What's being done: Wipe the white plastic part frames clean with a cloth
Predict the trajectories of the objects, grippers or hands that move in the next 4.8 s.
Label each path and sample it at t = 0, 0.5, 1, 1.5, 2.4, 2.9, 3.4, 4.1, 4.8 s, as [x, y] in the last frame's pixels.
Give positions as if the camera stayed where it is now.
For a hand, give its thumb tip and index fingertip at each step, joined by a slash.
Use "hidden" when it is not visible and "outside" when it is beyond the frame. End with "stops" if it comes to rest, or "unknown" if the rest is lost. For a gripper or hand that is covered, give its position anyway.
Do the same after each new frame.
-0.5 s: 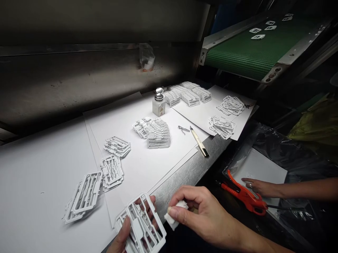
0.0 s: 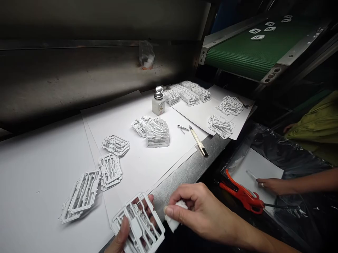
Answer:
white plastic part frames: [138, 224] [137, 224] [138, 225] [140, 225] hidden hidden [136, 216] [120, 187] [120, 186]
white wiping cloth: [175, 215] [171, 224] [166, 219] [164, 223] [176, 237] [180, 232] [171, 235] [149, 207] [149, 206]
right hand: [169, 211]/[171, 215] [166, 231]/[159, 225] [167, 228]/[160, 218] [167, 231]/[158, 221] [175, 243]/[168, 238] [176, 226]/[174, 229] [164, 223]/[165, 227] [143, 193]/[147, 201] [143, 192]/[147, 201]

